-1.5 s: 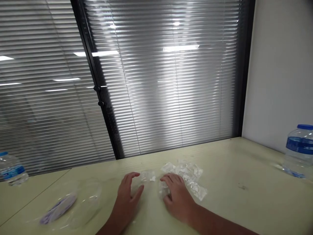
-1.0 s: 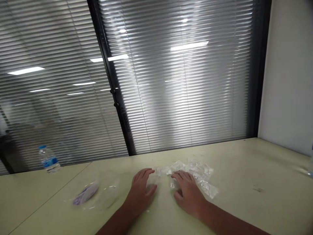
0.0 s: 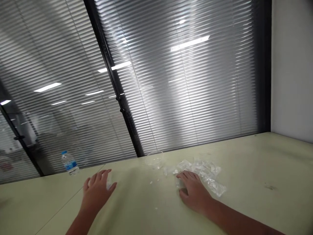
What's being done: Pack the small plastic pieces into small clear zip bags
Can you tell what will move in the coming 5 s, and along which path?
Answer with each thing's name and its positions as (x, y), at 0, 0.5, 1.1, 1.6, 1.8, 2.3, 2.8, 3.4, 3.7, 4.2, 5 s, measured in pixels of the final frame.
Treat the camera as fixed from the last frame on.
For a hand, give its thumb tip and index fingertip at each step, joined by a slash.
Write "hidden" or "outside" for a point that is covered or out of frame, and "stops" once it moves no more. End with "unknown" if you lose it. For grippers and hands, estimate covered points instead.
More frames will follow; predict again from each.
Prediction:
clear round plastic bowl: (105, 181) (156, 171) (168, 183) (167, 187) (167, 189) (169, 189) (170, 188) (161, 190) (157, 194) (150, 178) (150, 178)
pile of small purple plastic pieces: (127, 184) (156, 171) (171, 187) (168, 189) (168, 190) (171, 193) (171, 193) (163, 196) (160, 200) (152, 181) (152, 181)
small clear zip bag: (180, 184) (180, 184) (180, 184) (180, 184) (180, 184) (180, 184) (180, 184) (179, 194) (176, 209) (181, 184) (179, 184)
left hand: (114, 182)/(111, 173) (150, 187)/(156, 184) (163, 198)/(166, 196) (161, 200)/(167, 196) (155, 195)/(158, 179) (154, 194)/(160, 182) (150, 189)/(153, 188) (154, 188)/(153, 191) (153, 185)/(151, 190) (135, 172)/(136, 175) (165, 198)/(165, 206)
right hand: (183, 191)/(176, 179) (183, 187)/(180, 176) (184, 188)/(183, 176) (185, 188)/(183, 177) (184, 188)/(183, 177) (184, 188)/(183, 178) (186, 185)/(185, 176) (179, 202)/(176, 188) (178, 225)/(169, 202) (183, 190)/(178, 172) (187, 182)/(183, 171)

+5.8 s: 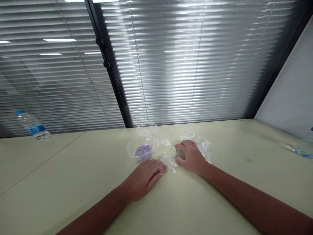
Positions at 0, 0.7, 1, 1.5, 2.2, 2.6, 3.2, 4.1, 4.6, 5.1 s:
clear round plastic bowl: (141, 148) (141, 148) (141, 148) (141, 148) (138, 145) (131, 140) stops
pile of small purple plastic pieces: (143, 152) (143, 152) (143, 152) (143, 152) (140, 148) (134, 142) stops
small clear zip bag: (169, 163) (166, 167) (167, 171) (167, 174) (167, 169) (169, 165) (171, 170) (164, 172) stops
left hand: (161, 173)/(164, 178) (156, 160)/(155, 168) (159, 163)/(158, 170) (160, 167)/(160, 171) (152, 157)/(156, 162) (139, 147)/(140, 152) (148, 158)/(151, 151) (136, 180)/(138, 176) (130, 218)/(141, 201) unknown
right hand: (179, 156)/(175, 147) (175, 164)/(171, 165) (173, 166)/(170, 167) (173, 167)/(171, 170) (174, 163)/(174, 166) (174, 157)/(177, 162) (173, 161)/(175, 165) (170, 164)/(173, 168) (168, 165)/(170, 167) (170, 164)/(174, 168)

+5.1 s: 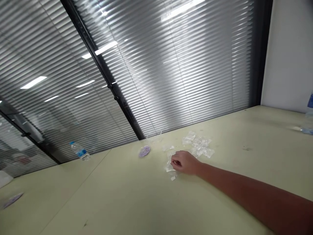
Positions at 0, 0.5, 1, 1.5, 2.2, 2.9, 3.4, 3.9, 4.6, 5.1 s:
small clear zip bag: (171, 170) (172, 169) (172, 168) (172, 164) stops

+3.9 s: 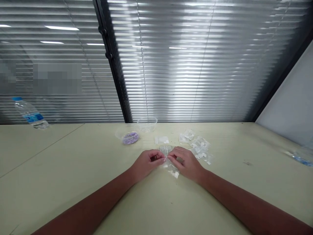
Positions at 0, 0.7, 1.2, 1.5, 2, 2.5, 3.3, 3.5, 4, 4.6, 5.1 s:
left hand: (166, 159)/(164, 163) (165, 158)/(163, 167) (164, 158)/(164, 168) (166, 159)/(164, 169) (167, 160)/(166, 169) stops
right hand: (170, 157)/(168, 161) (170, 156)/(169, 161) (171, 157)/(169, 161) (171, 158)/(169, 161) (171, 159)/(170, 163) (171, 157)/(171, 163) (171, 157)/(170, 163) (171, 157)/(171, 164) (172, 157)/(172, 164) stops

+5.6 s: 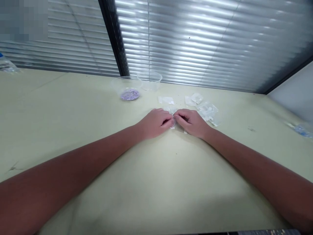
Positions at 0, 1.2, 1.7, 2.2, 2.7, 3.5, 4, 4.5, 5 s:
clear round plastic bowl: (127, 89) (127, 89) (127, 89) (127, 89) (127, 89) (139, 101) (149, 111) stops
pile of small purple plastic pieces: (130, 95) (130, 95) (130, 95) (130, 95) (130, 95) (142, 103) (152, 109) (149, 114) (149, 115)
small clear zip bag: (175, 125) (174, 125) (173, 122) (174, 117) (175, 117) (174, 116) (174, 112) stops
left hand: (173, 121)/(169, 128) (172, 121)/(169, 128) (172, 120)/(167, 125) (170, 115)/(165, 121) (170, 115)/(163, 123) unknown
right hand: (177, 116)/(176, 123) (177, 116)/(176, 124) (176, 115)/(173, 120) (168, 124)/(168, 109) (168, 124)/(169, 110) (168, 122)/(167, 111) (170, 119)/(171, 104) stops

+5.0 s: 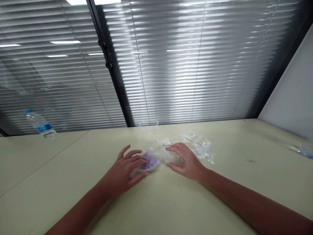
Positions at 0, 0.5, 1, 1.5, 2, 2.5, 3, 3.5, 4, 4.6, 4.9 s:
clear round plastic bowl: (148, 159) (148, 160) (149, 160) (145, 166) (135, 159) (123, 148) (120, 145) stops
pile of small purple plastic pieces: (150, 162) (151, 162) (152, 163) (147, 172) stops
small clear zip bag: (171, 157) (171, 157) (171, 157) (169, 156) (171, 157) (171, 157) (171, 157) (171, 157) (171, 157) (170, 162) (166, 176)
left hand: (144, 174)/(149, 165) (145, 173)/(150, 168) (147, 173)/(151, 167) (144, 166)/(144, 171) (126, 147)/(128, 152) (127, 151)/(125, 148) (149, 173)/(151, 170) (143, 160)/(146, 161) (144, 163)/(144, 162) (147, 164)/(148, 162) (158, 175)/(161, 176)
right hand: (169, 164)/(166, 151) (169, 165)/(166, 151) (169, 165)/(166, 151) (169, 164)/(166, 152) (170, 165)/(166, 152) (170, 165)/(167, 153) (170, 164)/(167, 152) (170, 165)/(166, 152) (170, 165)/(167, 153) (167, 171)/(163, 157) (160, 186)/(157, 171)

